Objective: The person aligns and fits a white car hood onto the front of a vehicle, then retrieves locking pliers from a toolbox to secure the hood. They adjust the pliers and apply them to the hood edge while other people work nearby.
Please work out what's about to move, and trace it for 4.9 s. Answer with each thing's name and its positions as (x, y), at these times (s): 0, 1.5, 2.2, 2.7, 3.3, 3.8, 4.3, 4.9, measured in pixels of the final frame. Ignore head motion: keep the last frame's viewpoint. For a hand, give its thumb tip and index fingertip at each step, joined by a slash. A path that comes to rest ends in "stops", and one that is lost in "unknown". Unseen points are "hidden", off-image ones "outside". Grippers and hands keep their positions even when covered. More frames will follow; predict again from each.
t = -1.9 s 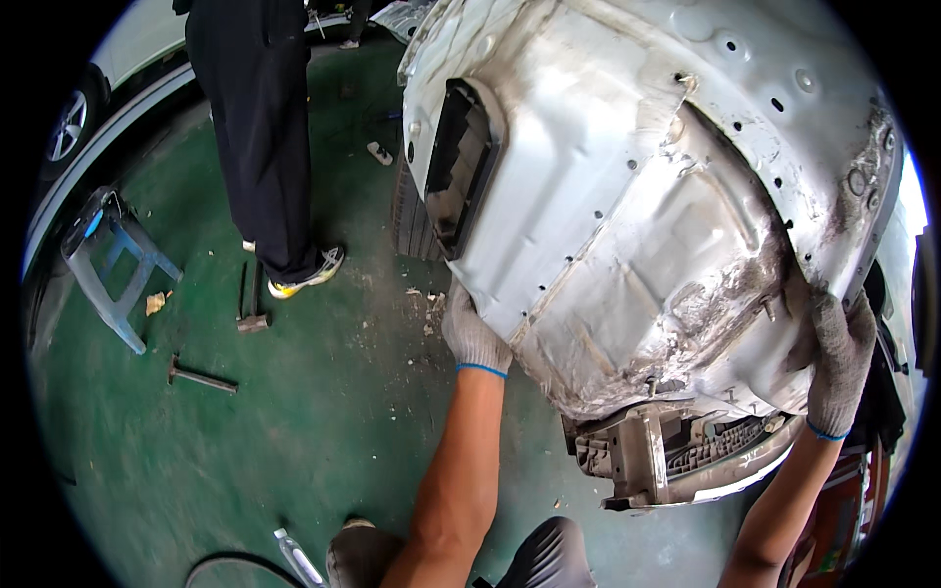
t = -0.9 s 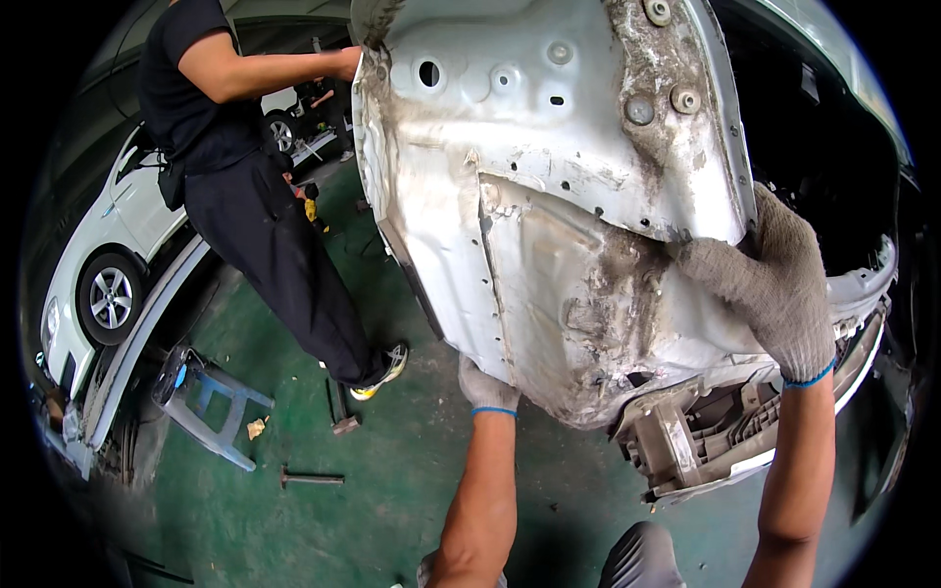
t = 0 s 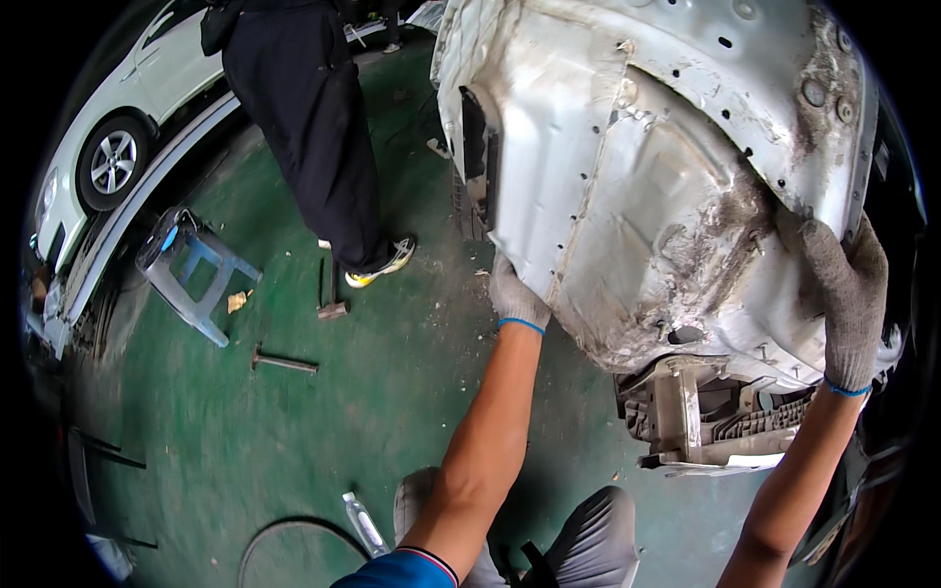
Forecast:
white car body panel: (588, 73) (608, 61) (600, 50) (612, 81) (634, 108) (642, 77) (635, 70) (652, 65)
left hand: (504, 243)/(527, 220) (504, 246)/(524, 226) (502, 243)/(526, 221) (505, 242)/(526, 225) (503, 234)/(529, 224) (505, 243)/(518, 235) (506, 246)/(527, 238) (517, 255)/(536, 248)
right hand: (806, 222)/(809, 197) (801, 226)/(806, 194) (800, 224)/(806, 193) (814, 222)/(816, 198) (845, 228)/(839, 205) (843, 224)/(836, 204) (819, 229)/(821, 201) (817, 242)/(821, 208)

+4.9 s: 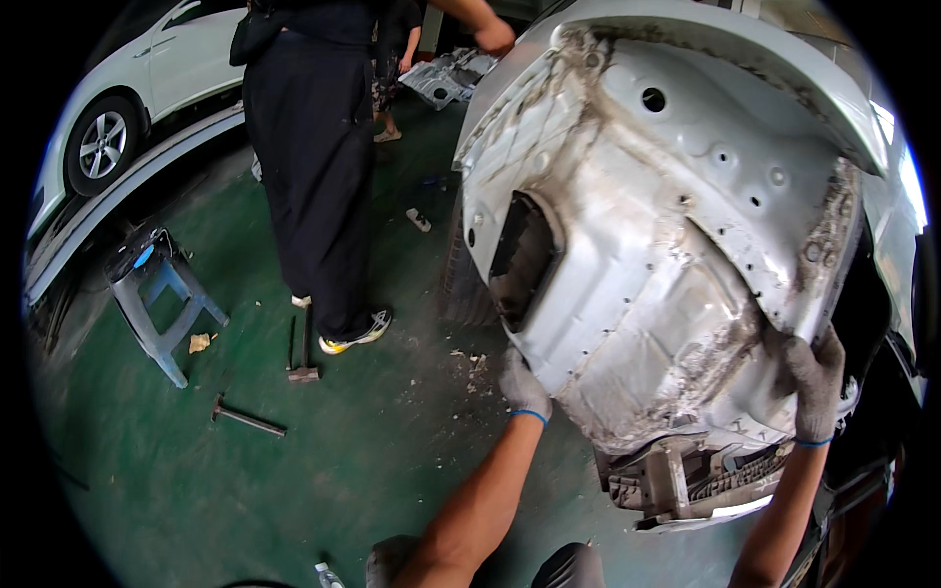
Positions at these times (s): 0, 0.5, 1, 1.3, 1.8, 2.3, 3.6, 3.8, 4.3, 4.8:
white car body panel: (647, 169) (646, 196) (619, 107) (607, 87) (582, 88) (624, 97) hidden hidden hidden hidden
left hand: (511, 345)/(527, 339) (505, 389)/(512, 382) (390, 559)/(382, 542) outside unknown
right hand: (790, 343)/(792, 310) (784, 410)/(797, 380) (741, 415)/(749, 395) (729, 408)/(744, 378) (716, 428)/(730, 379) (689, 449)/(688, 402) unknown

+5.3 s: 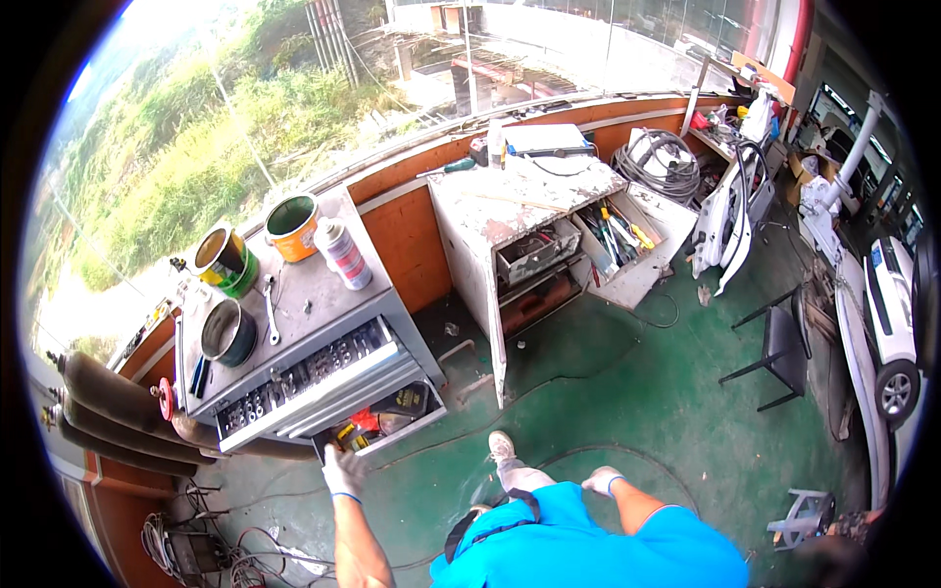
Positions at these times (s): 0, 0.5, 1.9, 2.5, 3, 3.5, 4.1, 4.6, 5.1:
gray drawer of sockets: (306, 385) (295, 394) (295, 416) (278, 390) stops
gray drawer of blue-handled tools: (334, 406) (334, 406) (334, 406) (334, 406) (333, 406) (334, 436) (340, 448) (339, 450) (335, 441)
left hand: (325, 445)/(339, 449) (262, 415)/(274, 415) (312, 447)/(322, 445) (340, 417)/(348, 418) (325, 389)/(330, 392) (349, 450)/(362, 455) (363, 471)/(374, 472) (371, 469)/(377, 468) (367, 461)/(383, 462)
right hand: (582, 482)/(595, 490) (557, 410)/(562, 413) (421, 414)/(419, 406) (549, 455)/(551, 452) (563, 429)/(567, 428) (423, 423)/(422, 416) (339, 410)/(343, 389) (345, 417)/(342, 384) (348, 398)/(351, 378)

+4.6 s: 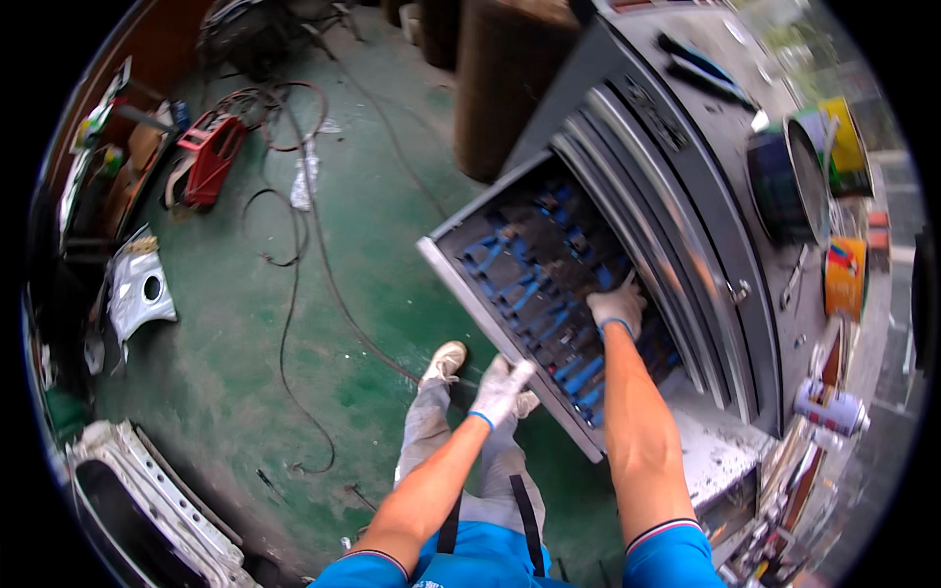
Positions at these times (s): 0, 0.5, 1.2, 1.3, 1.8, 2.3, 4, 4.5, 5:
gray drawer of blue-handled tools: (544, 294) (558, 297) (564, 305) (567, 309) (574, 304) (510, 439) hidden hidden hidden
metal locking pliers: hidden hidden (636, 323) (638, 335) (649, 430) (462, 532) outside outside outside
left hand: (531, 363)/(526, 357) (543, 359)/(533, 358) (543, 337)/(533, 346) (548, 334)/(531, 343) (570, 352)/(560, 340) (491, 481)/(480, 461) outside outside outside/(274, 584)
right hand: (595, 298)/(637, 285) (616, 291)/(640, 291) (642, 329)/(643, 329) (627, 329)/(630, 334) (694, 462)/(693, 434) (524, 531)/(505, 512) outside outside outside/(270, 587)

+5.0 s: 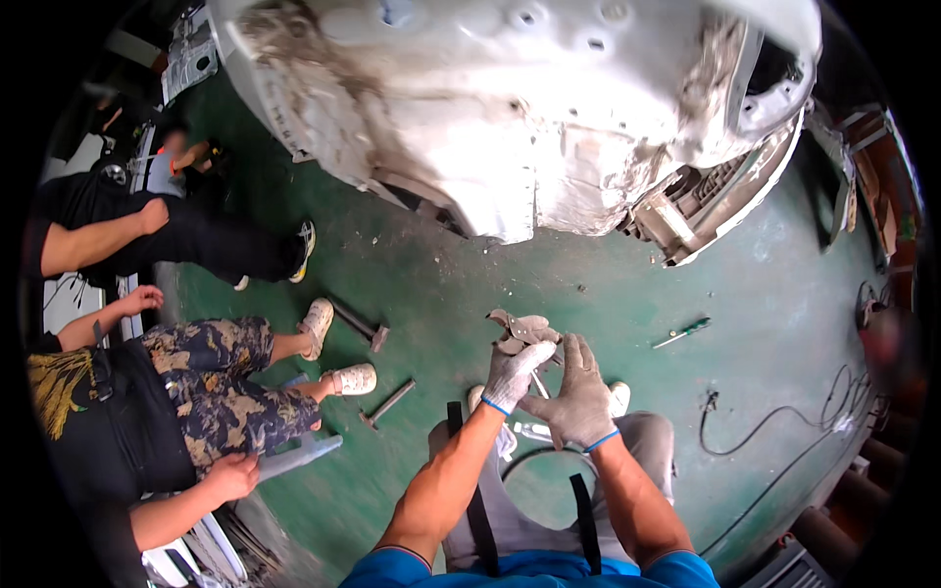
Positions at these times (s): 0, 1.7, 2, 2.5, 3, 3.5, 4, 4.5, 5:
metal locking pliers: (529, 345) (497, 278) (501, 281) (492, 284) (503, 276) (506, 282) (500, 281) stops
left hand: (546, 344)/(541, 320) (481, 268)/(486, 256) (481, 266)/(486, 256) (481, 273)/(477, 255) (508, 285)/(505, 263) (500, 270)/(507, 273) (497, 277)/(500, 267) (500, 278)/(502, 266) (504, 280)/(508, 276)
right hand: (527, 399)/(571, 335) (544, 302)/(548, 291) (545, 291)/(548, 297) (538, 306)/(548, 293) (553, 298)/(559, 287) (557, 286)/(563, 293) (564, 282)/(551, 303) (562, 291)/(548, 312) (550, 303)/(556, 287)

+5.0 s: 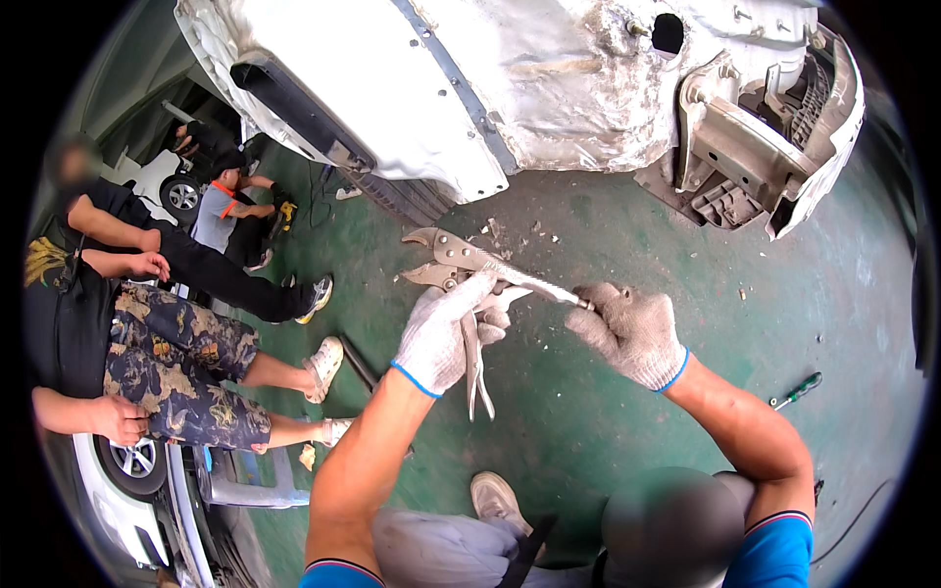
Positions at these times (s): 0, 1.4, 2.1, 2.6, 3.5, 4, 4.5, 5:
white car body panel: (338, 66) (338, 66) (338, 66) (338, 66) (338, 66) (299, 70) (330, 82) (345, 86)
metal locking pliers: (473, 273) (505, 296) (500, 294) (498, 285) (509, 271) (536, 287) (551, 265) (533, 257)
left hand: (482, 276)/(496, 276) (508, 293)/(516, 313) (520, 306)/(536, 328) (528, 306)/(535, 317) (539, 312)/(523, 292) (407, 222)/(472, 214) (429, 191)/(479, 149) (428, 190)/(469, 150)
right hand: (568, 322)/(584, 302) (604, 301)/(607, 294) (610, 298)/(619, 290) (587, 319)/(586, 314) (536, 312)/(541, 306) (557, 320)/(555, 323) (567, 307)/(561, 316) (547, 291)/(544, 301)

